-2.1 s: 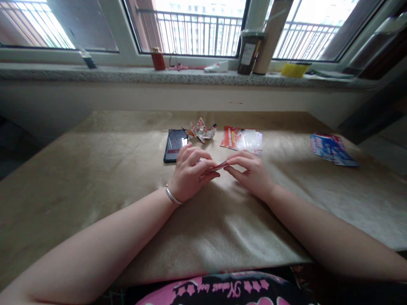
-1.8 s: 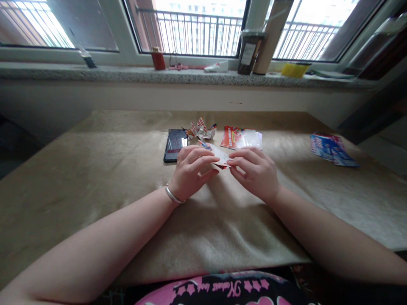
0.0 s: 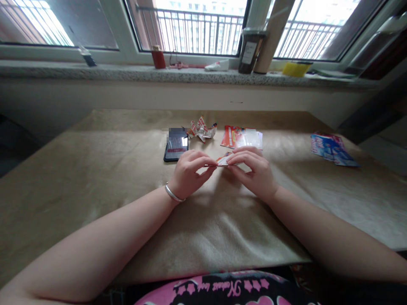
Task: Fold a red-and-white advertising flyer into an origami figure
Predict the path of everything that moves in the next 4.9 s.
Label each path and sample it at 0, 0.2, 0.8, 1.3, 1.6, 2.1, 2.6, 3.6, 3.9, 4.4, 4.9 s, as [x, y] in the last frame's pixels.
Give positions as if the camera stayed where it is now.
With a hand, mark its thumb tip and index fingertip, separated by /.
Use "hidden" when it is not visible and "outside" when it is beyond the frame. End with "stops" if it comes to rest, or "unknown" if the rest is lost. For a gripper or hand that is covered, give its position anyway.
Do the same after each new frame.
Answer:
folded red-and-white advertising flyer: [223, 161] [221, 162] [220, 164] [219, 163] [220, 164] [220, 164] [221, 162] [222, 158] [220, 156] stops
left hand: [216, 167]/[216, 167] [215, 168]/[214, 169] [216, 171]/[216, 173] [217, 173]/[216, 174] [217, 173]/[214, 175] [216, 171]/[214, 175] [213, 171]/[213, 174] [211, 164]/[212, 165] [210, 161]/[211, 157] [206, 154]/[206, 156] [204, 159]/[207, 155]
right hand: [231, 166]/[229, 167] [229, 168]/[228, 168] [226, 172]/[225, 174] [225, 174]/[223, 176] [225, 173]/[222, 174] [226, 172]/[225, 173] [228, 169]/[227, 171] [232, 164]/[231, 167] [233, 164]/[232, 167] [233, 162]/[232, 165] [232, 162]/[230, 162]

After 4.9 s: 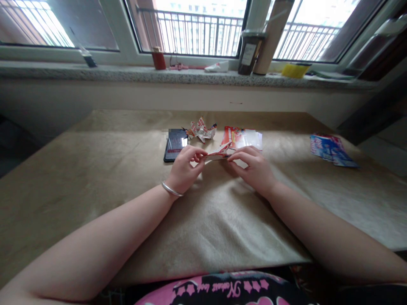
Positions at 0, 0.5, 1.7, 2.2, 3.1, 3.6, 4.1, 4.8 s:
folded red-and-white advertising flyer: [219, 154] [221, 158] [217, 162] [217, 162] [216, 162] [218, 161] stops
left hand: [203, 160]/[206, 156] [211, 167]/[216, 164] [217, 178]/[222, 176] [217, 183]/[224, 179] [218, 186]/[226, 180] [219, 188]/[228, 182] [219, 193]/[230, 182] [219, 193]/[227, 176]
right hand: [231, 162]/[229, 163] [230, 165]/[228, 166] [234, 169]/[231, 172] [231, 167]/[229, 169] [230, 163]/[230, 163] [232, 159]/[232, 157] stops

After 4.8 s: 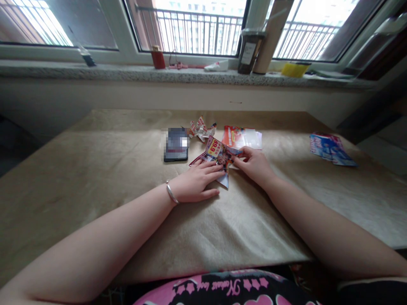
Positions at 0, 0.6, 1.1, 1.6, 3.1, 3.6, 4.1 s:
left hand: [219, 193]/[227, 175] [218, 190]/[224, 173] [218, 187]/[217, 164] [216, 185]/[217, 149] [217, 168]/[216, 164] [218, 168]/[217, 159] [215, 166]/[217, 166]
right hand: [232, 158]/[233, 158] [230, 163]/[229, 159] [230, 165]/[232, 165] [229, 164]/[227, 159] [226, 174]/[221, 168] [228, 165]/[230, 168] [226, 168]/[225, 166]

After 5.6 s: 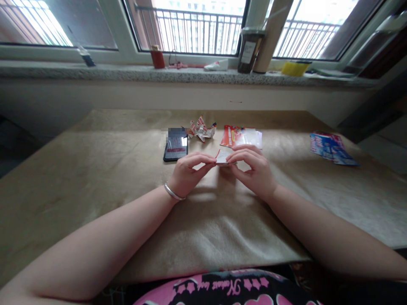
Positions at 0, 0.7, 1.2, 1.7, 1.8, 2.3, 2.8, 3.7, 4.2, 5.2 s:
folded red-and-white advertising flyer: [224, 156] [222, 166] [221, 167] [220, 168] [220, 167] [219, 168] [220, 168] [222, 166] [223, 164] [220, 154]
left hand: [215, 166]/[216, 164] [215, 166]/[213, 169] [216, 169]/[213, 172] [218, 171]/[216, 174] [218, 172]/[216, 174] [219, 173]/[215, 176] [218, 172]/[215, 176] [216, 170]/[213, 174] [215, 168]/[212, 171] [203, 154]/[204, 152]
right hand: [231, 164]/[230, 166] [229, 168]/[227, 168] [227, 170]/[226, 170] [225, 173]/[223, 174] [225, 173]/[222, 175] [224, 174]/[222, 176] [227, 172]/[225, 174] [232, 167]/[231, 171] [232, 165]/[232, 169] [231, 163]/[230, 165]

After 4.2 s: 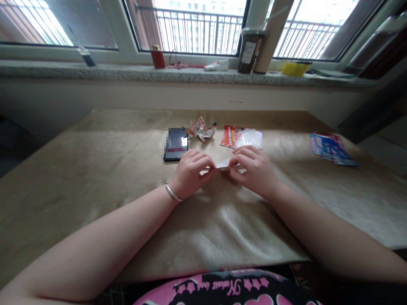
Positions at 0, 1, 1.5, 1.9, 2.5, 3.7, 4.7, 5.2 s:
folded red-and-white advertising flyer: [223, 164] [220, 154] [220, 153] [219, 155] [222, 158] [219, 165] [219, 162] [217, 162]
left hand: [215, 168]/[212, 171] [203, 154]/[204, 153] [204, 160]/[207, 157] [208, 163]/[215, 156] [211, 164]/[213, 164] [213, 171]/[214, 168] [215, 176]/[218, 179] [215, 188]/[227, 181]
right hand: [233, 165]/[232, 169] [231, 163]/[230, 165] [230, 163]/[228, 162] [231, 162]/[229, 150] [231, 166]/[231, 167] [233, 171]/[231, 172] [231, 165]/[230, 165] [230, 163]/[230, 163]

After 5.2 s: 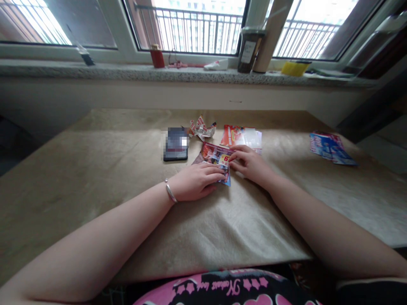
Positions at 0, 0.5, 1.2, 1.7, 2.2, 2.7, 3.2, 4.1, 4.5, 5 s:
left hand: [215, 188]/[227, 180] [216, 193]/[230, 188] [218, 194]/[228, 177] [218, 189]/[223, 172] [217, 186]/[221, 167] [216, 180]/[221, 150] [215, 179]/[219, 149] [215, 175]/[221, 147] [216, 173]/[217, 145] [216, 170]/[217, 151]
right hand: [230, 163]/[229, 163] [231, 160]/[231, 159] [231, 158]/[232, 157] [229, 162]/[231, 158] [228, 163]/[230, 165] [228, 163]/[228, 159] [227, 166]/[227, 161] [223, 169]/[223, 169] [225, 164]/[223, 162] [225, 167]/[222, 160]

